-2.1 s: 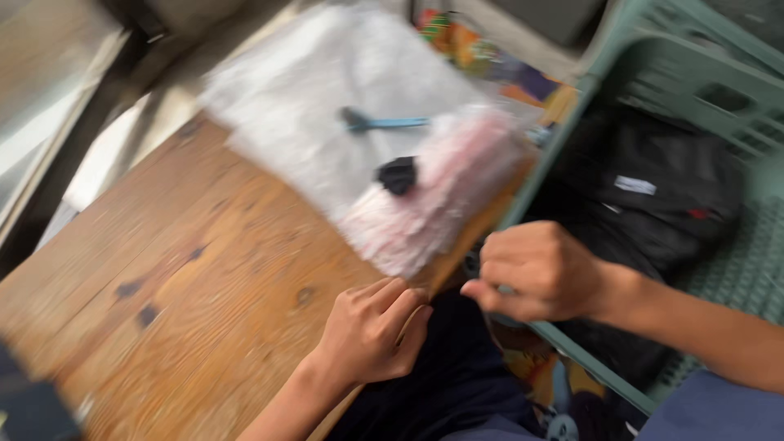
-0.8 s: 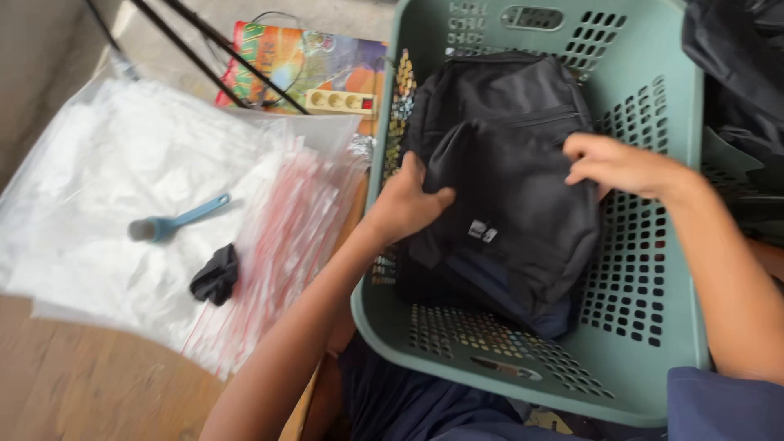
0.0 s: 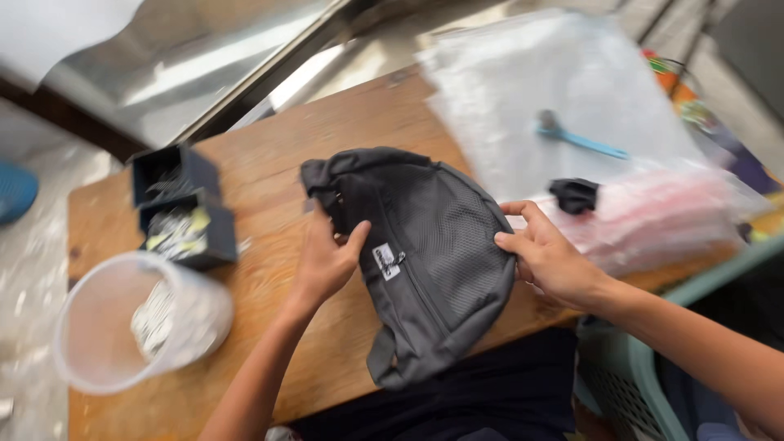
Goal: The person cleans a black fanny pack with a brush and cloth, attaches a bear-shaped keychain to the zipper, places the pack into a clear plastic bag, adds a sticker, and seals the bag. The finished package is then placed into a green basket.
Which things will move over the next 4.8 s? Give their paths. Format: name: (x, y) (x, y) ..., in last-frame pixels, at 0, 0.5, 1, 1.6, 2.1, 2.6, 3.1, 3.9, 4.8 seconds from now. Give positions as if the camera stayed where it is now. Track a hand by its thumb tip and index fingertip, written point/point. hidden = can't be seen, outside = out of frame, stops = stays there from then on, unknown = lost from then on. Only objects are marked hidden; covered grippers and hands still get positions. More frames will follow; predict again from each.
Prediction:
black fanny pack: (423, 257) (387, 255) (377, 247) stops
small light blue brush: (576, 137) (576, 137) (568, 130) (554, 107) (326, 216) (358, 290) (361, 288) (410, 175) (401, 323)
left hand: (365, 223)/(349, 195) (332, 230)/(310, 245) (330, 238)/(318, 250) (324, 235)/(308, 227) (316, 240)/(307, 226) (311, 240)/(303, 231) (325, 244)/(308, 223) (348, 250)/(357, 228) (355, 254)/(365, 230)
right hand: (498, 235)/(493, 216) (528, 162)/(539, 154) (578, 133)/(590, 132) (566, 115)/(585, 106) (341, 210)/(335, 202) (372, 295)/(362, 291) (375, 287)/(356, 279) (426, 179)/(418, 175) (411, 318)/(399, 317)

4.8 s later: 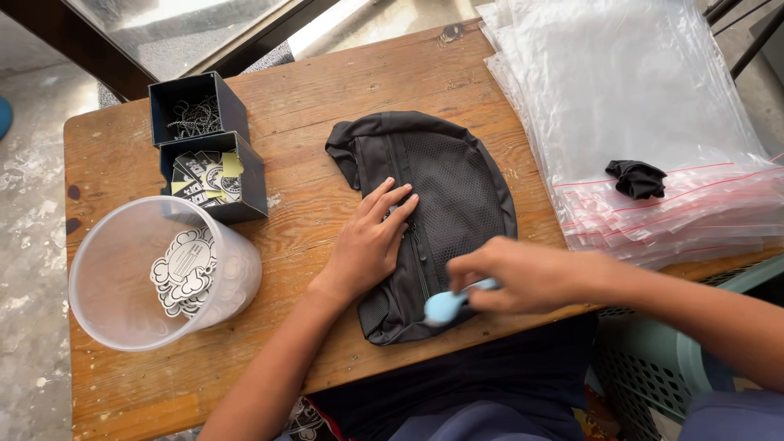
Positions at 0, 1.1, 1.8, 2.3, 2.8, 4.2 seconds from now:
small light blue brush: (457, 300) (478, 279) (473, 284) (399, 168) (408, 204) (586, 277)
left hand: (404, 223)/(419, 199) (404, 223)/(394, 182) (390, 218)/(392, 181) (374, 208)/(373, 171) (369, 207)/(363, 166) (434, 229)/(428, 214)
right hand: (472, 296)/(454, 294) (494, 271)/(480, 270) (500, 286)/(482, 286) (414, 178)/(401, 165) (426, 203)/(408, 198) (613, 279)/(595, 279)

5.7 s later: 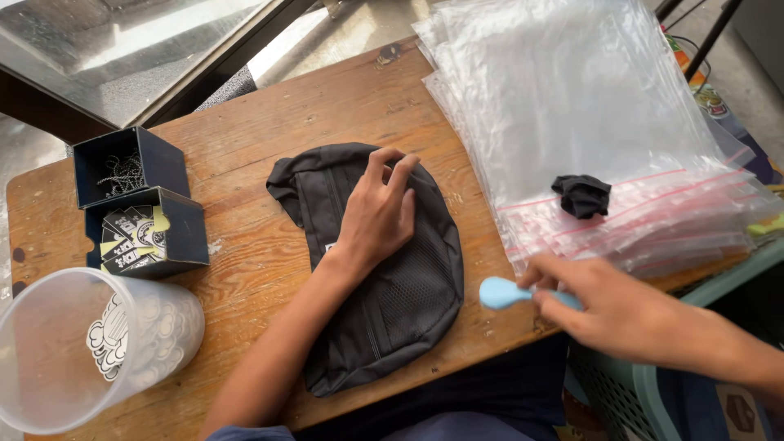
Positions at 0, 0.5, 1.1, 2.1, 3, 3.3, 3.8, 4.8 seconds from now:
black fanny pack: (380, 269) (380, 269) (380, 269) (380, 269) (380, 269) (378, 252) (344, 208) (371, 249)
small light blue brush: (517, 294) (482, 214) (485, 295) (351, 258) (433, 292) (480, 184) (439, 77) (338, 182)
left hand: (407, 191)/(414, 161) (450, 257)/(426, 267) (407, 266)/(408, 252) (323, 273)/(308, 232) (331, 283)/(340, 259) (275, 303)/(322, 266) (289, 217)/(287, 198) (316, 239)/(308, 243)
right hand: (539, 302)/(522, 285) (497, 221)/(491, 214) (513, 313)/(495, 296) (371, 263)/(350, 249) (454, 262)/(459, 273) (463, 200)/(463, 188) (406, 141)/(451, 121) (352, 190)/(354, 173)

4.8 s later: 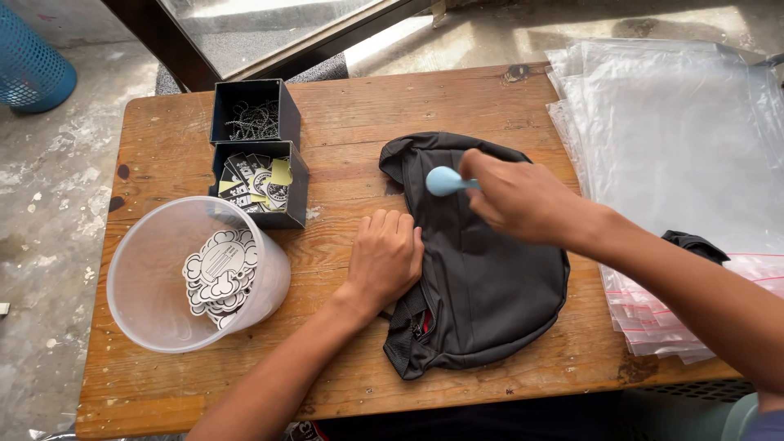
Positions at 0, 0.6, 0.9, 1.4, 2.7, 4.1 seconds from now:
small light blue brush: (457, 183) (463, 311) (473, 285) (483, 277) (495, 184) (525, 357)
left hand: (419, 231)/(407, 233) (421, 231)/(410, 239) (435, 245)/(404, 245) (443, 274)/(419, 279) (428, 272)/(444, 242) (431, 270)/(454, 245)
right hand: (473, 193)/(473, 177) (480, 326)/(468, 309) (487, 298)/(486, 286) (500, 282)/(499, 273) (523, 202)/(504, 192) (542, 371)/(526, 351)

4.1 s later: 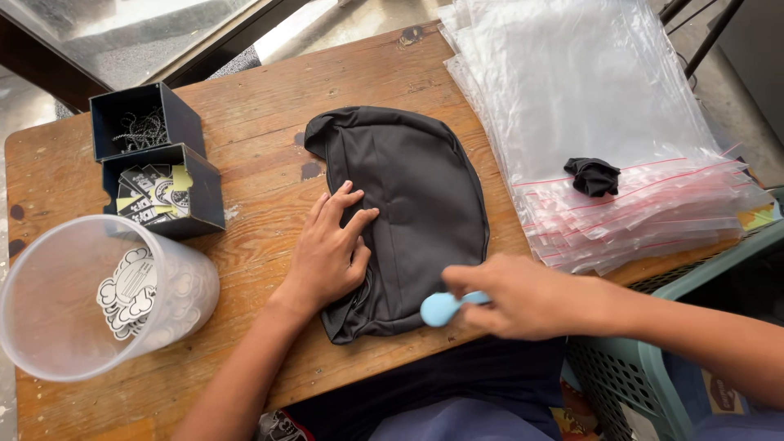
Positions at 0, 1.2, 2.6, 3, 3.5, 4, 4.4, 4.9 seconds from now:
small light blue brush: (453, 304) (391, 290) (448, 142) (497, 263) (442, 274) (439, 126) (367, 180) (366, 231)
left hand: (358, 244)/(374, 214) (353, 237)/(352, 197) (395, 258)/(403, 204) (399, 257)/(409, 205) (395, 261)/(406, 208) (393, 260)/(405, 208) (348, 223)/(345, 186) (293, 191)/(309, 173)
right hand: (469, 312)/(455, 298) (408, 300)/(389, 285) (463, 151)/(454, 138) (515, 275)/(503, 264) (459, 281)/(442, 263) (454, 135)/(446, 120) (384, 195)/(372, 173) (379, 251)/(379, 222)

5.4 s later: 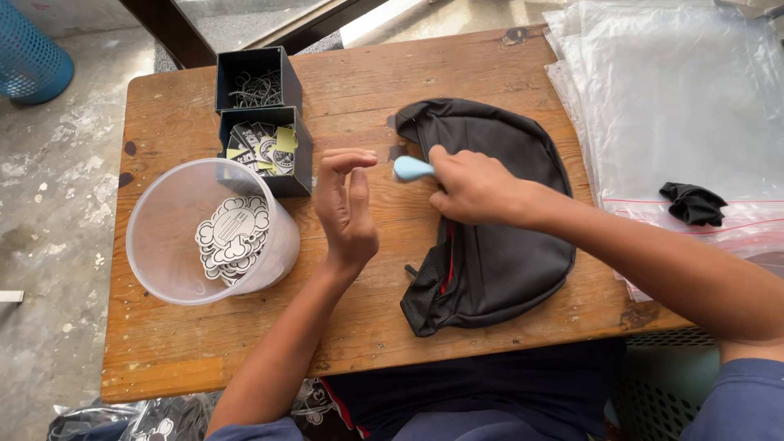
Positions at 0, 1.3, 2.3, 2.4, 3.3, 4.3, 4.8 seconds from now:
small light blue brush: (420, 169) (477, 113) (479, 284) (489, 279) (590, 289) (643, 144) hidden
left hand: (355, 169)/(372, 163) (418, 193)/(406, 154) (390, 182)/(391, 182) (422, 196)/(423, 170) (454, 255)/(471, 210) (209, 230)/(200, 201) (217, 229)/(154, 165)
right hand: (437, 196)/(447, 176) (481, 129)/(481, 114) (498, 291)/(485, 281) (509, 288)/(497, 276) (608, 302)/(599, 294) (373, 145)/(382, 137) (241, 87)/(238, 92)

